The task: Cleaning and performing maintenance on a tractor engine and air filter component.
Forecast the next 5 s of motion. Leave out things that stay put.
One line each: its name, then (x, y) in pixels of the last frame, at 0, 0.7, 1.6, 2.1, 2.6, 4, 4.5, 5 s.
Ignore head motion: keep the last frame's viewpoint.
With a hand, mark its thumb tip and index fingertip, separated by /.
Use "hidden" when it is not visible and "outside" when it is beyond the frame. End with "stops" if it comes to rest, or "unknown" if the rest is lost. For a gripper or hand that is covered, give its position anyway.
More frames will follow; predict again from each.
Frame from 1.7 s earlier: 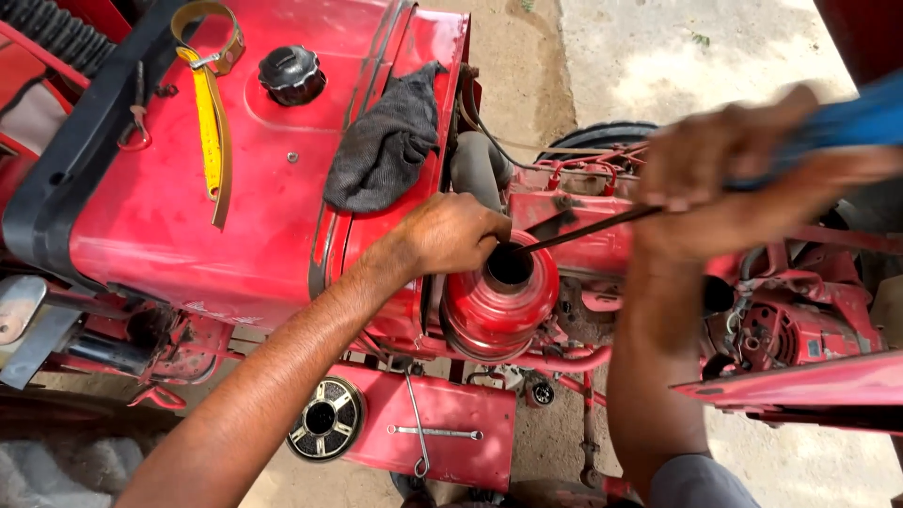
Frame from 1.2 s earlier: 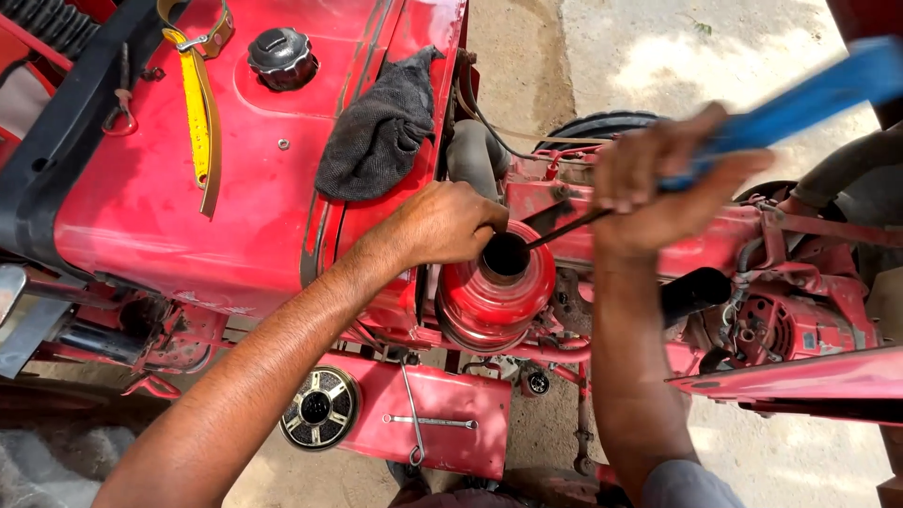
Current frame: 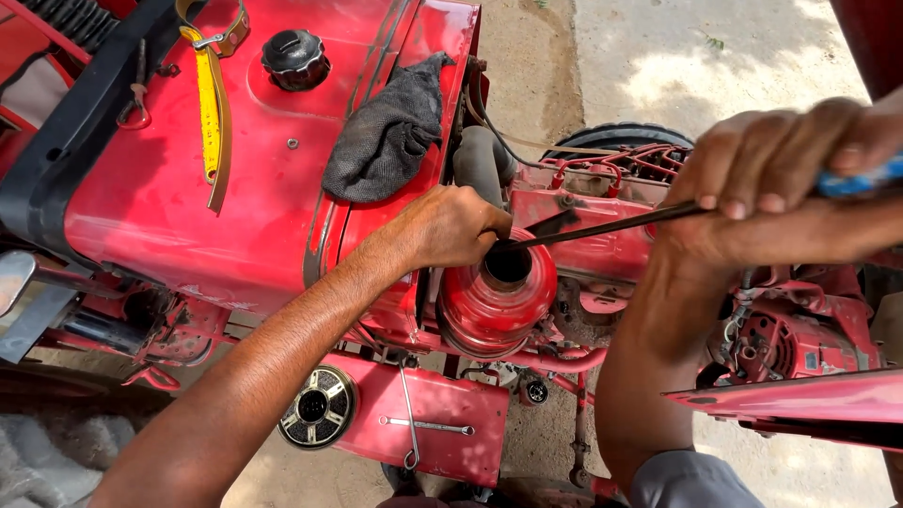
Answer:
long blue-handled screwdriver: (691, 207) (598, 179) (516, 197) (624, 198) (549, 198) (494, 216) (500, 188) (444, 173)
left hand: (490, 236)/(503, 236) (486, 245)/(497, 247) (476, 265)/(506, 245) (473, 231)/(501, 229) (450, 199)/(502, 213) (496, 242)/(508, 235) (493, 231)/(508, 231) (487, 242)/(495, 241)
right hand: outside/(783, 178) (748, 114)/(661, 118) (522, 169)/(528, 164) (604, 159)/(617, 170) (681, 55)/(655, 69) (439, 191)/(462, 217) (459, 160)/(476, 187) (390, 161)/(422, 142)

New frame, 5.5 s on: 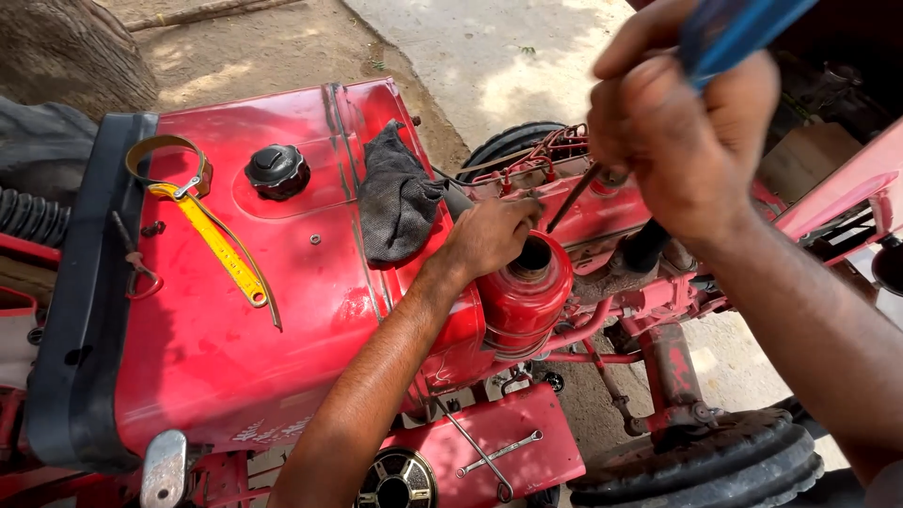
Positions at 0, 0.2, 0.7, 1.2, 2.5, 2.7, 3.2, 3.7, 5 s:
long blue-handled screwdriver: (635, 127) (718, 125) (816, 112) (781, 58) (581, 71) (549, 81) (571, 88) (572, 145) (538, 196)
dark grey rag: (397, 198) (397, 198) (522, 187) (539, 229) (544, 236) (534, 234) (535, 239) (536, 243) (512, 342)
left hand: (526, 218)/(536, 214) (513, 199)/(528, 175) (498, 162)/(497, 130) (506, 202)/(508, 172) (547, 234)/(545, 202) (594, 123)/(571, 72) (558, 154)/(537, 124) (517, 226)/(515, 209) (501, 216)/(497, 220)
right hand: (646, 87)/(598, 85) outside/(785, 61) outside outside outside/(576, 31) (545, 6)/(552, 48) (546, 36)/(551, 60) (543, 115)/(545, 126) (512, 187)/(506, 184)

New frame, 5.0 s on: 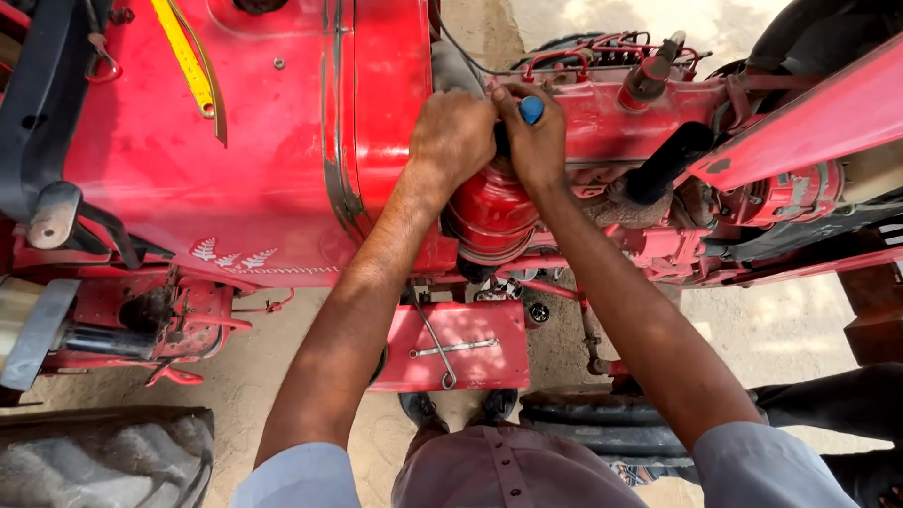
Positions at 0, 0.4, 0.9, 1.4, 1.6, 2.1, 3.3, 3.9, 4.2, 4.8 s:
long blue-handled screwdriver: (528, 113) (537, 103) (592, 147) (730, 325) (701, 362) (752, 323) (757, 360) (758, 355) (777, 372) (770, 366)
dark grey rag: (476, 268) (472, 275) (475, 289) (491, 323) (503, 312) (540, 338) (548, 343) stops
left hand: (482, 125)/(478, 129) (476, 310)/(485, 299) (480, 299)/(477, 284) (476, 305)/(489, 302) (482, 285)/(495, 291) (521, 290)/(537, 303) (541, 291)/(550, 306) (543, 292)/(555, 309) stops
right hand: (499, 93)/(499, 91) (506, 81)/(506, 70) (663, 44)/(640, 55) outside/(879, 234) (836, 320)/(824, 294) (844, 262)/(821, 253) (849, 319)/(822, 292) (828, 319)/(802, 295) (869, 354)/(844, 320) (835, 340)/(817, 312)

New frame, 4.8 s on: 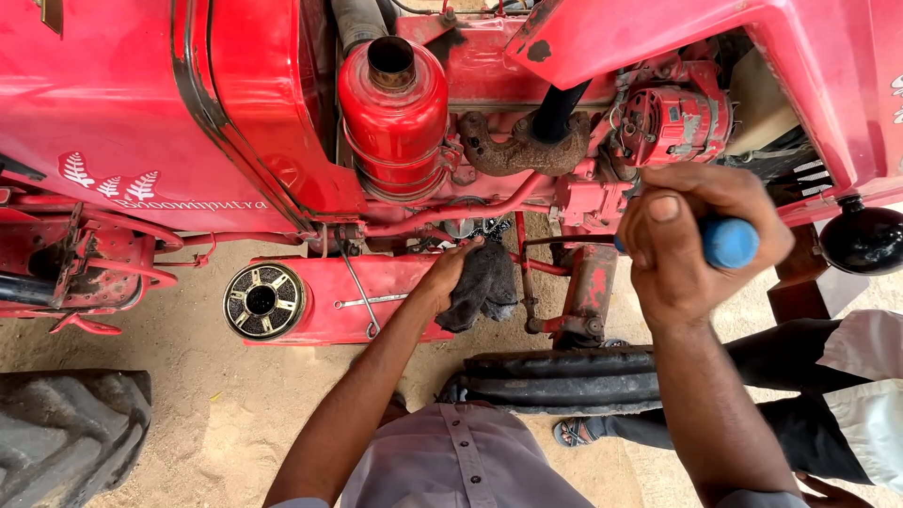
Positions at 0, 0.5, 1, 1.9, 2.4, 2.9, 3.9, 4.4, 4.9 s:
long blue-handled screwdriver: (618, 240) (615, 243) (628, 230) (628, 235) (644, 250) (679, 246) (636, 259) (480, 127) (437, 16)
dark grey rag: (481, 284) (485, 280) (485, 276) (515, 300) (525, 299) (522, 302) (450, 212) (364, 89) (384, 95)
left hand: (480, 239)/(495, 257) (481, 237)/(496, 251) (479, 235)/(495, 251) (522, 275)/(516, 278) (540, 276)/(532, 238) (540, 268)/(534, 231) (433, 177)/(435, 158) outside (346, 40)/(364, 17)
right hand: (673, 200)/(664, 178) (631, 197)/(627, 192) (641, 171)/(641, 165) (676, 176)/(677, 167) (684, 196)/(685, 185) (740, 195)/(732, 188) (729, 203)/(720, 170) (693, 77)/outside outside

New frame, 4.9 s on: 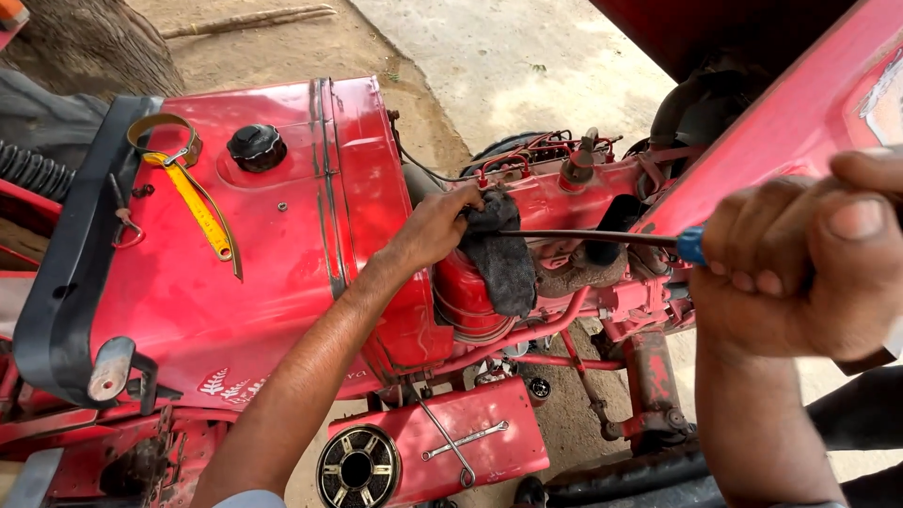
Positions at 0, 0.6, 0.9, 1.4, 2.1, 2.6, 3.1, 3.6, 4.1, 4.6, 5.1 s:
long blue-handled screwdriver: (680, 243) (634, 164) (569, 59) (494, 75) (484, 107) (486, 153) (487, 177) (480, 199) (488, 203) (497, 211) (474, 223)
dark grey rag: (499, 251) (491, 245) (491, 242) (495, 237) (478, 214) hidden hidden hidden (471, 365) (473, 387) (502, 455)
left hand: (463, 219)/(477, 202) (460, 221)/(468, 204) (467, 222)/(462, 207) (460, 215)/(464, 199) (462, 220)/(466, 203) (461, 218)/(465, 193) (467, 206)/(463, 163) (458, 197)/(457, 159) (475, 387)/(459, 361) (462, 391)/(457, 381) (354, 300)/(352, 285)
right hand: (865, 223)/(849, 168) (780, 57)/(740, 143) outside outside/(487, 10) (464, 54)/(479, 32) (469, 128)/(479, 129) (471, 161)/(479, 159) (465, 188)/(479, 175) (470, 194)/(481, 193) (479, 205)/(487, 202) (448, 215)/(455, 212)

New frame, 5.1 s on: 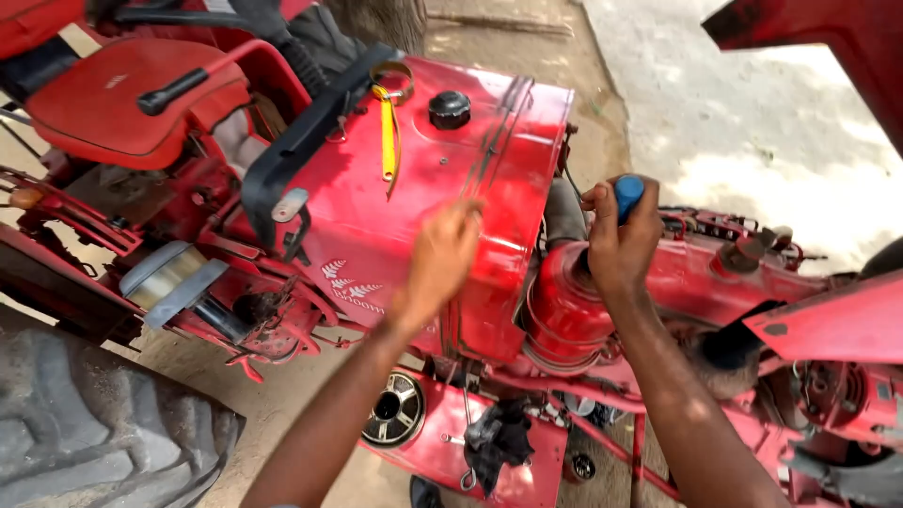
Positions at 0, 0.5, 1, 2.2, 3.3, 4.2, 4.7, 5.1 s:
long blue-handled screwdriver: (621, 209) (759, 120) (831, 128) (658, 188) (636, 176) (649, 193) (673, 196) (775, 168)
metal pin key with red loop: (340, 121) (444, 66) outside (695, 67) (642, 69) (619, 82) hidden hidden
left hand: (473, 216)/(478, 204) (362, 129)/(349, 123) outside (661, 90)/(673, 96) (625, 76)/(626, 65) (607, 73)/(604, 51) (480, 97)/(471, 87) (527, 89)/(526, 60)
right hand: (601, 186)/(609, 189) outside outside (691, 97)/(687, 104) (658, 87)/(654, 93) (631, 92)/(628, 109) (653, 73)/(648, 90) (816, 62)/(798, 102)

